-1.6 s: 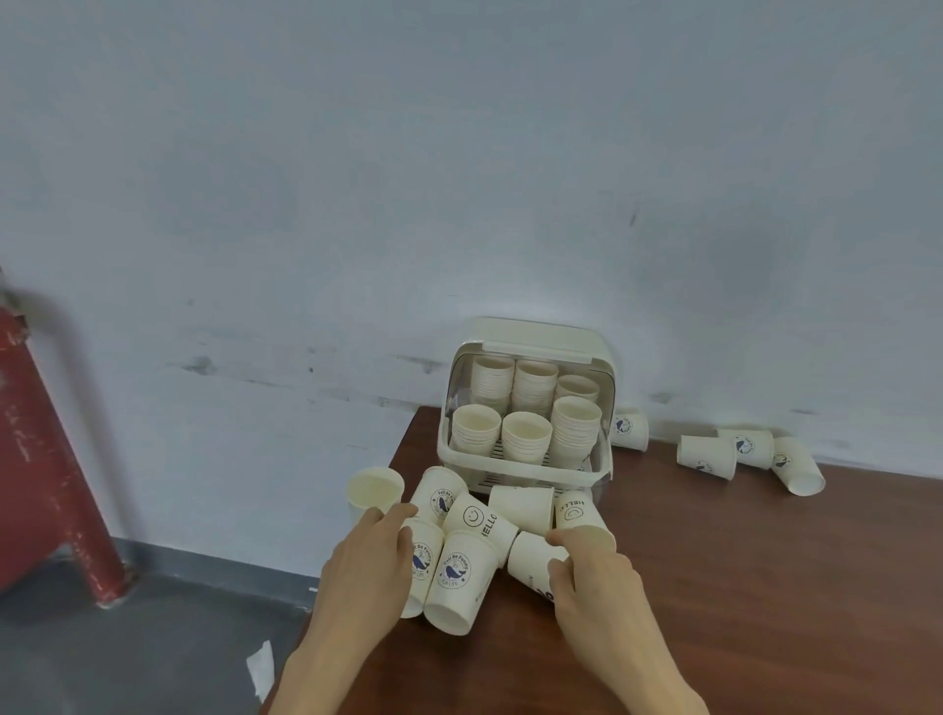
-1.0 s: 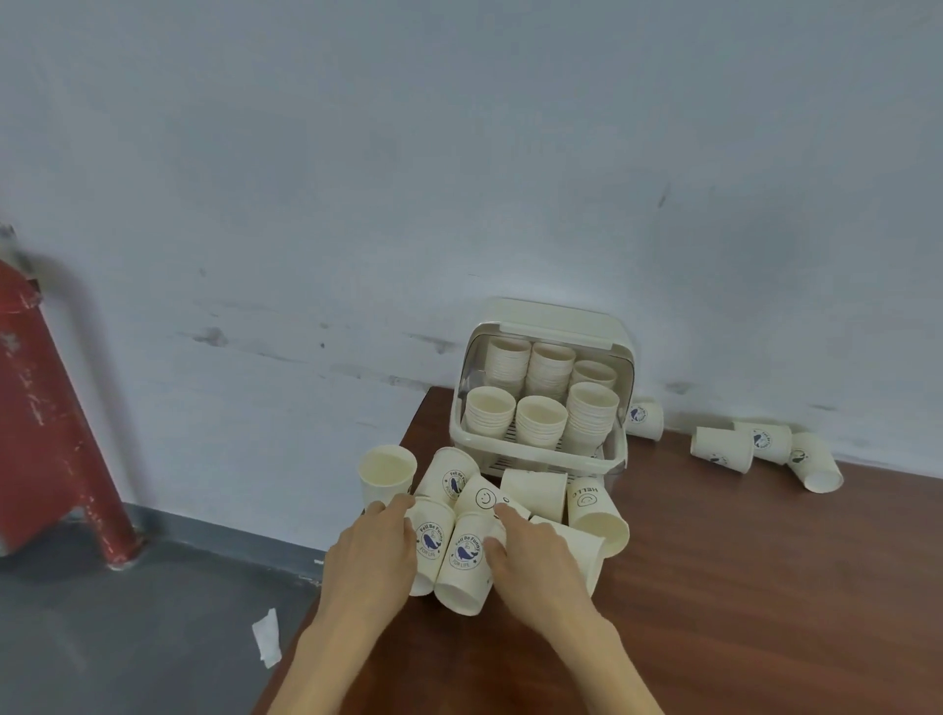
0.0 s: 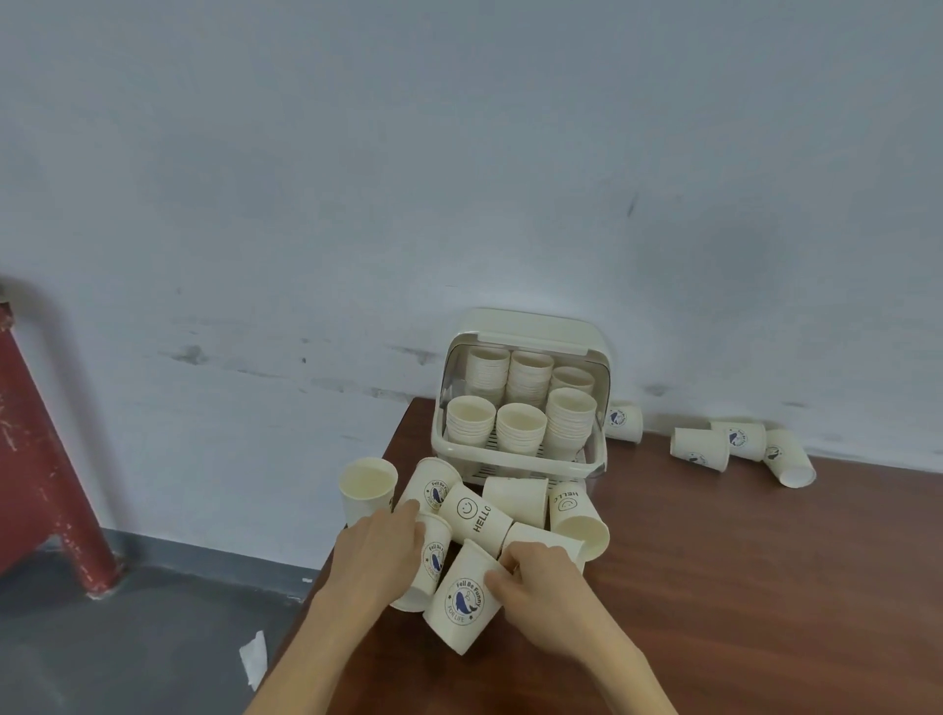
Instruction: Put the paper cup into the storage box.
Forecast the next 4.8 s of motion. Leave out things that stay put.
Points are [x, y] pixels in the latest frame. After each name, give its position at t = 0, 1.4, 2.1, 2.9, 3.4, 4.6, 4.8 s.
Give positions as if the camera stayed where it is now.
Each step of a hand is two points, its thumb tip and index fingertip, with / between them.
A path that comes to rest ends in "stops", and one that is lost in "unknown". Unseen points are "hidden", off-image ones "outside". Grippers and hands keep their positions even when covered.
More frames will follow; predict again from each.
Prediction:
paper cup with blue logo: [466, 599] [532, 387] [518, 415] stops
paper cup with blue logo: [427, 562] [471, 507] [473, 468] [458, 369] [472, 397] [471, 410] [471, 410]
left hand: [421, 510]/[419, 498] [456, 483]/[455, 495] [463, 454]/[463, 463] [453, 381]/[457, 385] [459, 408]/[466, 408] [477, 495]/[492, 459] [484, 506]/[495, 470]
right hand: [496, 570]/[512, 592] [552, 389]/[549, 396] [535, 430]/[533, 441] [535, 441]/[528, 439] [538, 447]/[530, 404] [560, 518]/[552, 469] [568, 539]/[566, 483]

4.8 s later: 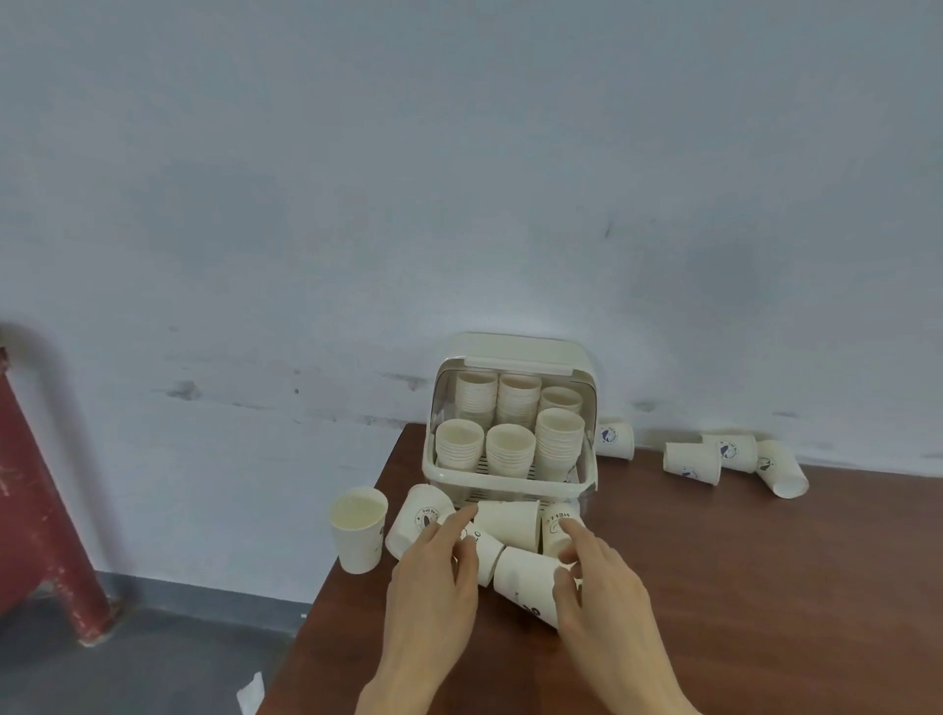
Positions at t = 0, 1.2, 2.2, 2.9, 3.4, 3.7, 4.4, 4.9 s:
paper cup with black print: [526, 581] [538, 582] [560, 575] [545, 470] [518, 417] [510, 429] [510, 436] [512, 437]
HELLO smiley paper cup: [485, 554] [485, 554] [481, 553] [474, 526] [460, 510] [458, 502] [459, 407] [457, 412]
left hand: [470, 533]/[481, 496] [504, 593]/[519, 565] [465, 538]/[443, 528] [451, 520]/[454, 531] [437, 497]/[441, 513] [438, 488]/[440, 502] [449, 398]/[453, 415] [451, 404]/[451, 418]
right hand: [556, 563]/[552, 505] [554, 603]/[557, 627] [564, 594]/[564, 597] [566, 486]/[559, 489] [540, 421]/[537, 427] [535, 438]/[527, 440] [524, 460]/[516, 458] [520, 465]/[515, 455]

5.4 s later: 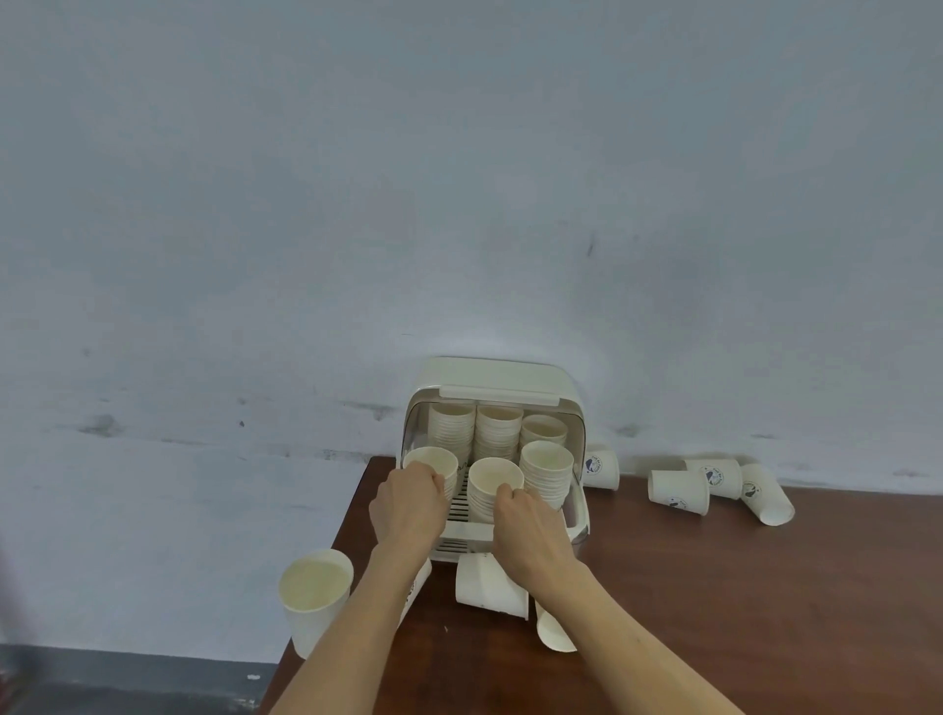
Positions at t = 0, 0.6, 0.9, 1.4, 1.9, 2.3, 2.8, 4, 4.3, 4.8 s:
paper cup with blue logo: [601, 469] [601, 469] [601, 469] [601, 469] [601, 469] [601, 469] [601, 469] [641, 471] [652, 474] [616, 484]
paper cup with blue logo: [679, 489] [679, 489] [679, 489] [679, 489] [679, 489] [679, 489] [674, 486] [715, 518] [707, 519] [676, 529]
left hand: [435, 467]/[433, 476] [507, 499]/[504, 484] [601, 527]/[601, 512] [689, 549]/[685, 534] [678, 531]/[671, 517] [655, 508]/[648, 501] [636, 497]/[633, 462] [625, 493]/[633, 471] [629, 506]/[644, 475] [601, 493]/[606, 477]
right hand: [509, 518]/[501, 501] [557, 536]/[543, 502] [630, 550]/[624, 511] [725, 568]/[719, 528] [747, 549]/[743, 524] [725, 518]/[726, 517] [705, 501]/[702, 509] [756, 521]/[744, 523] [749, 522]/[741, 526] [718, 527]/[710, 525]

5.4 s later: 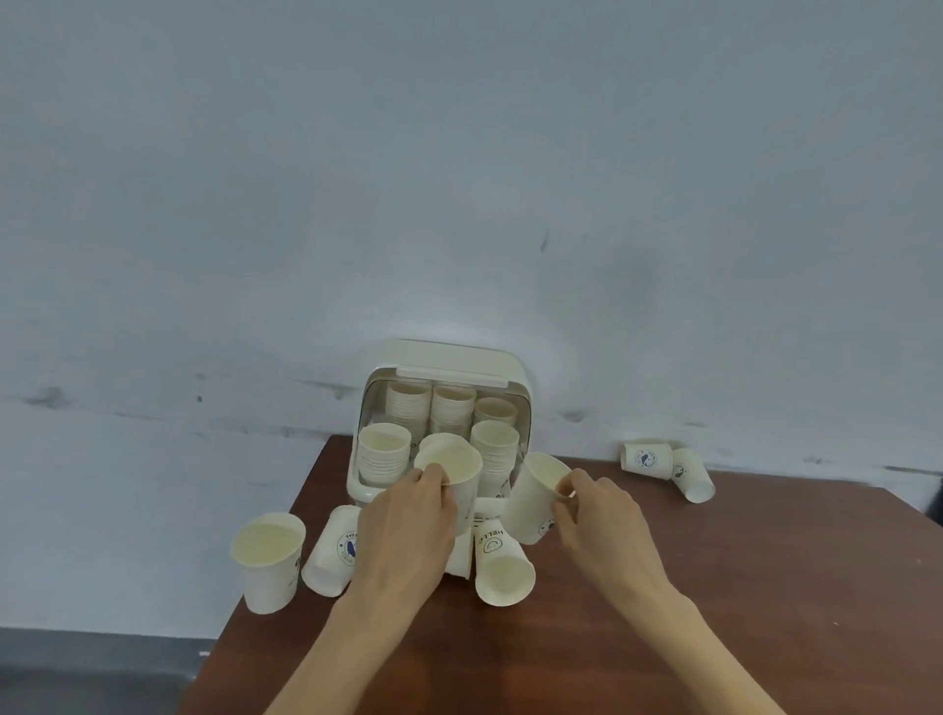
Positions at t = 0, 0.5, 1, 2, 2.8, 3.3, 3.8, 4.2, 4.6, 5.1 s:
paper cup with blue logo: [452, 481] [405, 486] [392, 480] [387, 397] [389, 438] stops
paper cup with blue logo: [535, 498] [463, 416] [442, 425] [439, 449] stops
white paper cup: [268, 562] [268, 562] [268, 562] [268, 562] [268, 562] [268, 562] [268, 562] [268, 562] [268, 562] [280, 543]
left hand: [445, 474]/[443, 486] [392, 480]/[392, 496] [381, 474]/[381, 490] [374, 392]/[374, 407] [376, 434]/[380, 446] [370, 454]/[373, 455] [379, 498]/[385, 481] [329, 540]/[330, 513] [286, 557]/[285, 541] [271, 552]/[268, 561]
right hand: [562, 494]/[561, 490] [488, 411]/[487, 412] [463, 416]/[462, 420] [462, 453]/[457, 472] [458, 453]/[450, 465] [479, 475]/[471, 473] [510, 546]/[500, 522] [479, 570]/[473, 543] [447, 553]/[440, 525] [369, 514]/[369, 512]

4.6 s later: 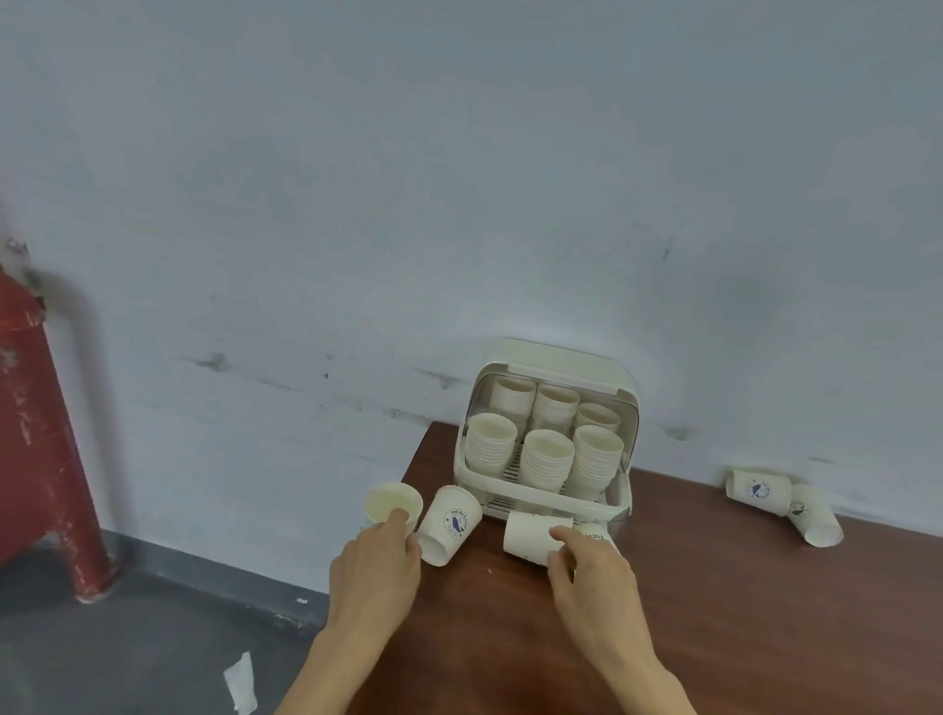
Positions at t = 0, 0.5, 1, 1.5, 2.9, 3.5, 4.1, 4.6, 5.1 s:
white paper cup: [392, 507] [392, 509] [391, 508] [406, 508] [482, 424] [501, 398] [494, 424] stops
paper cup with blue logo: [448, 525] [448, 525] [439, 529] [459, 513] [544, 443] stops
left hand: [412, 521]/[409, 507] [398, 514]/[393, 523] [400, 516]/[398, 518] [418, 519]/[416, 515] [491, 437]/[493, 438] [497, 404]/[494, 407] [483, 447]/[492, 429] [521, 456]/[526, 443] [554, 520]/[563, 499]
right hand: [557, 544]/[550, 518] [482, 496]/[480, 494] [442, 508]/[458, 497] [477, 502]/[477, 507] [564, 450]/[555, 457] [562, 451]/[553, 456] [565, 456]/[559, 474] [608, 489]/[596, 466] [664, 590]/[661, 553]

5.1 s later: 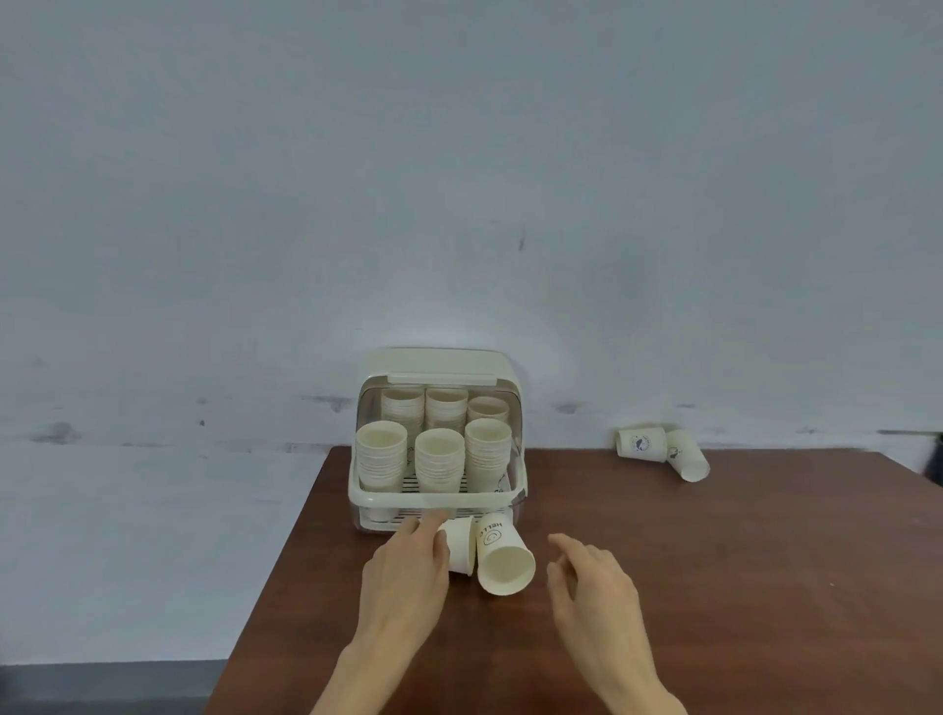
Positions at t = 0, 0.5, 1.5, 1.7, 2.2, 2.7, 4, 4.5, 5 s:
white paper cup with black print: [460, 544] [442, 532] [438, 519] [423, 517] [407, 517] [394, 500] [383, 398] [387, 404] [385, 426]
HELLO smiley paper cup: [502, 554] [502, 554] [503, 549] [502, 540] [505, 525] [459, 405] [434, 438] stops
left hand: [439, 523]/[449, 499] [460, 549]/[485, 513] [425, 520]/[430, 510] [413, 518]/[415, 510] [398, 514]/[401, 510] [383, 494]/[385, 503] [361, 404]/[365, 398] [364, 425]/[370, 407] [362, 439]/[373, 419]
right hand: [548, 562]/[543, 528] [563, 596]/[558, 562] [496, 570]/[497, 589] [479, 550]/[487, 574] [506, 535]/[503, 553] [469, 408]/[469, 419] [467, 454]/[452, 425] [471, 463]/[462, 441] [463, 472]/[454, 448]

